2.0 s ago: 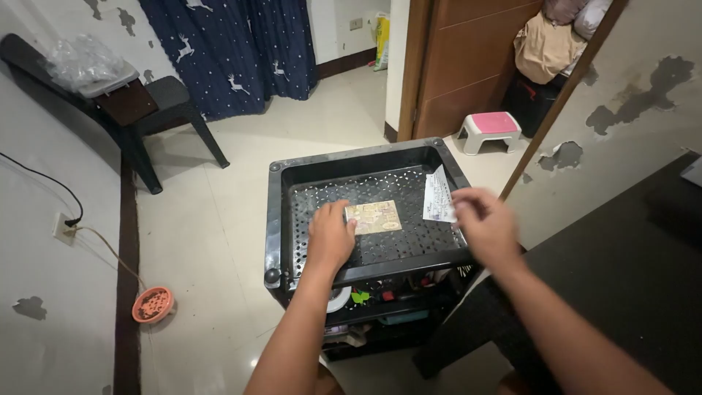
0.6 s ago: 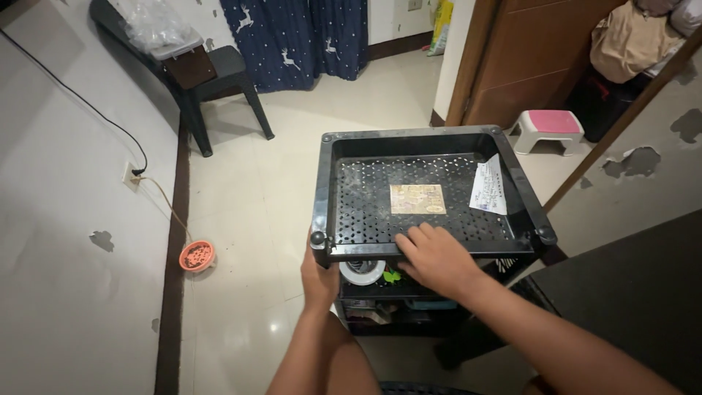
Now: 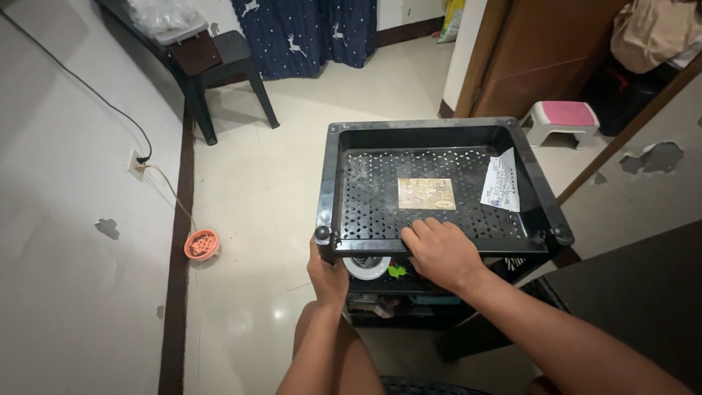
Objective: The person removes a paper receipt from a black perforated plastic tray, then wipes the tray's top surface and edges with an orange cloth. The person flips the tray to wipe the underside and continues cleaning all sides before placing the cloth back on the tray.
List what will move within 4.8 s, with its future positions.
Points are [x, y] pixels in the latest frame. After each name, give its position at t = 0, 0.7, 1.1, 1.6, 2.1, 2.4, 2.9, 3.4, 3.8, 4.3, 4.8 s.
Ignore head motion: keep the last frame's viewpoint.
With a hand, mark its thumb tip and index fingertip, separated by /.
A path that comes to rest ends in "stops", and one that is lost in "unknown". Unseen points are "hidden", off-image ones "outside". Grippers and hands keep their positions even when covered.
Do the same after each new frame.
black perforated plastic tray: [431, 190] [433, 189] [433, 187] [436, 190] [426, 188] [421, 188] [424, 188] [425, 190] [423, 188] [415, 187] [410, 189]
left hand: [336, 244]/[324, 226] [336, 247]/[324, 226] [335, 246]/[321, 228] [334, 253]/[321, 230] [332, 247]/[317, 233] [321, 241]/[312, 225] [327, 242]/[306, 222] [480, 256]/[480, 236] [481, 262]/[477, 243] [457, 265]/[455, 248] [440, 268]/[434, 254]
right hand: [412, 258]/[411, 239] [413, 260]/[411, 240] [402, 260]/[405, 239] [400, 267]/[406, 232] [533, 181]/[537, 182] [525, 196]/[535, 198] [528, 196]/[541, 174] [527, 192]/[523, 180] [518, 195]/[511, 188] [514, 196]/[506, 192] [558, 167]/[547, 166]

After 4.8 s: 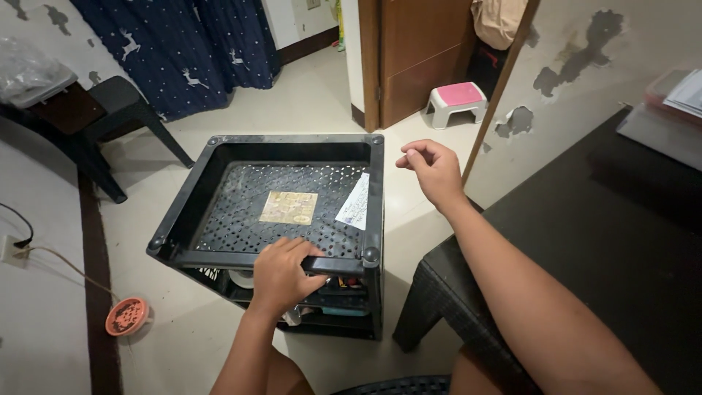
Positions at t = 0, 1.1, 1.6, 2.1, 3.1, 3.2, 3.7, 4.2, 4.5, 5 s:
black plastic tiered storage cart: [313, 298] [313, 299] [312, 298] [309, 294] [298, 300] stops
left hand: [324, 271]/[315, 259] [343, 281]/[319, 255] [345, 272]/[321, 253] [356, 262]/[332, 246] [400, 260]/[385, 259] [400, 261]/[386, 261] [398, 263]/[387, 257] [396, 259]/[390, 255] [398, 255]/[391, 254] [385, 264]/[382, 262]
right hand: [409, 152]/[402, 152] [400, 161]/[394, 162] [388, 173]/[383, 168] [377, 194]/[372, 166] [366, 194]/[371, 161] [370, 194]/[374, 160] [375, 192]/[390, 148] stops

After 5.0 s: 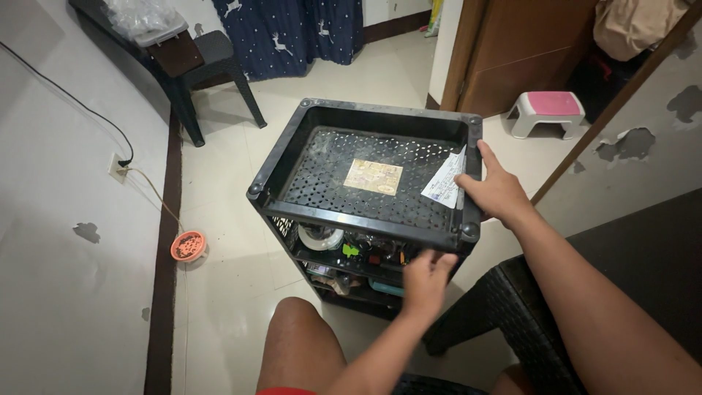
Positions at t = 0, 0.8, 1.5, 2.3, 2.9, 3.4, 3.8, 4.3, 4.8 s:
black perforated plastic tray: [374, 172] [374, 169] [391, 179] [391, 171] [393, 170] [389, 171] [393, 172] [393, 171] [399, 172]
black plastic tiered storage cart: [360, 269] [366, 265] [385, 278] [384, 270] [382, 271] [377, 272] [381, 274] stops
left hand: [453, 255]/[448, 254] [272, 205]/[267, 193] [297, 235]/[284, 221] [303, 236]/[288, 215] [313, 237]/[288, 217] [317, 236]/[279, 209] [316, 238]/[280, 219] [311, 234]/[293, 222] [317, 239]/[297, 209]
right hand: [459, 180]/[484, 140] [453, 178]/[475, 173] [476, 183]/[494, 168] [416, 175]/[432, 158] [370, 238]/[375, 217] [373, 238]/[376, 218] [375, 238]/[378, 219] [375, 236]/[378, 219] [347, 227]/[310, 204]

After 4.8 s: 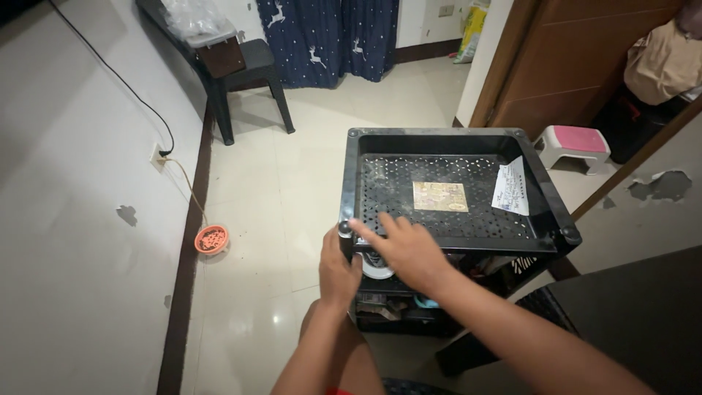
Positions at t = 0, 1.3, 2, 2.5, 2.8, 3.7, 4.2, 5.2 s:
black perforated plastic tray: [446, 192] [448, 189] [438, 189] [438, 186] [436, 193] [406, 191] [394, 191] [396, 195]
black plastic tiered storage cart: [422, 294] [418, 296] [427, 287] [427, 287] [427, 287] [408, 287] [452, 284] [452, 284]
left hand: [355, 252]/[339, 220] [362, 251]/[329, 219] [369, 240]/[337, 204] [367, 239]/[334, 200] [356, 248]/[327, 199] [305, 229]/[298, 206] [334, 250]/[310, 247] [455, 263]/[454, 256]
right hand: [389, 242]/[356, 217] [367, 250]/[338, 214] [556, 198]/[555, 198] [565, 198]/[556, 197] [558, 198]/[549, 203] [512, 231]/[512, 235] [526, 197]/[524, 194] [502, 156]/[494, 178]

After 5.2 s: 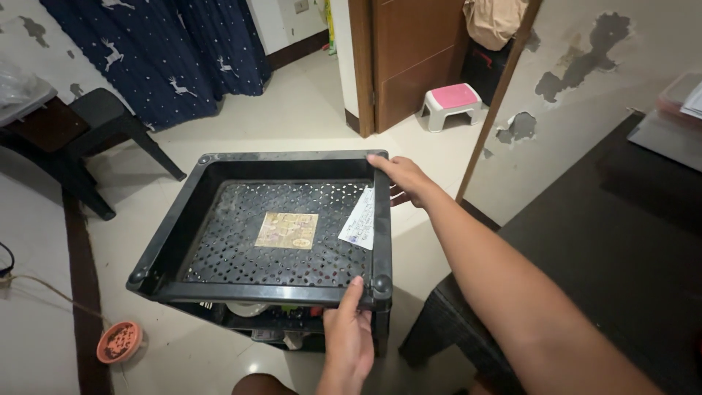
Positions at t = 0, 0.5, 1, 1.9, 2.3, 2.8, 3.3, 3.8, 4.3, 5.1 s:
black perforated plastic tray: [282, 226] [282, 221] [290, 225] [287, 219] [295, 221] [302, 234] [300, 222] [312, 246] [451, 293] [532, 317]
white paper receipt: [360, 222] [360, 222] [360, 222] [360, 222] [360, 222] [360, 222] [360, 222] [360, 222] [360, 222] [665, 268]
left hand: [355, 283]/[356, 272] [359, 279]/[359, 268] [301, 281]/[288, 261] [301, 267]/[282, 252] [198, 221]/[132, 213] [224, 189]/[208, 192] [200, 156]/[188, 148] [165, 250]/[167, 192] [315, 306]/[282, 247] [423, 324]/[360, 265]
right hand: [372, 155]/[376, 175] [383, 145]/[385, 160] [383, 164]/[385, 163] [380, 149]/[373, 151] [383, 165]/[386, 151] [399, 166]/[397, 155] [412, 161]/[402, 149] [408, 142]/[397, 155] [584, 156]/[565, 134] [639, 240]/[620, 204]

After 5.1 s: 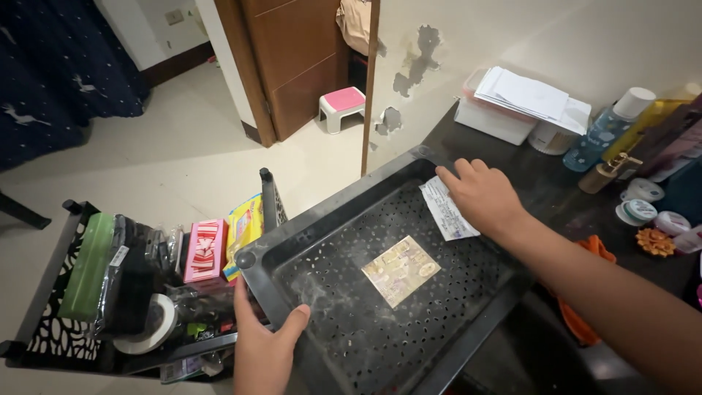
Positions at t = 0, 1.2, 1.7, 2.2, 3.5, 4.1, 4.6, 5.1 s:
white paper receipt: [445, 208] [521, 97] [506, 107] stops
orange cloth: [579, 302] [579, 302] [579, 302] hidden [392, 274] [405, 252] stops
left hand: [304, 305]/[244, 269] [302, 345]/[241, 326] [301, 338]/[289, 313] [297, 352]/[277, 326] [316, 325]/[274, 298] [313, 321]/[269, 293] [314, 317]/[274, 293] [315, 316]/[276, 292]
right hand: [457, 195]/[439, 171] [545, 86]/[553, 84] [590, 232]/[585, 222] unknown

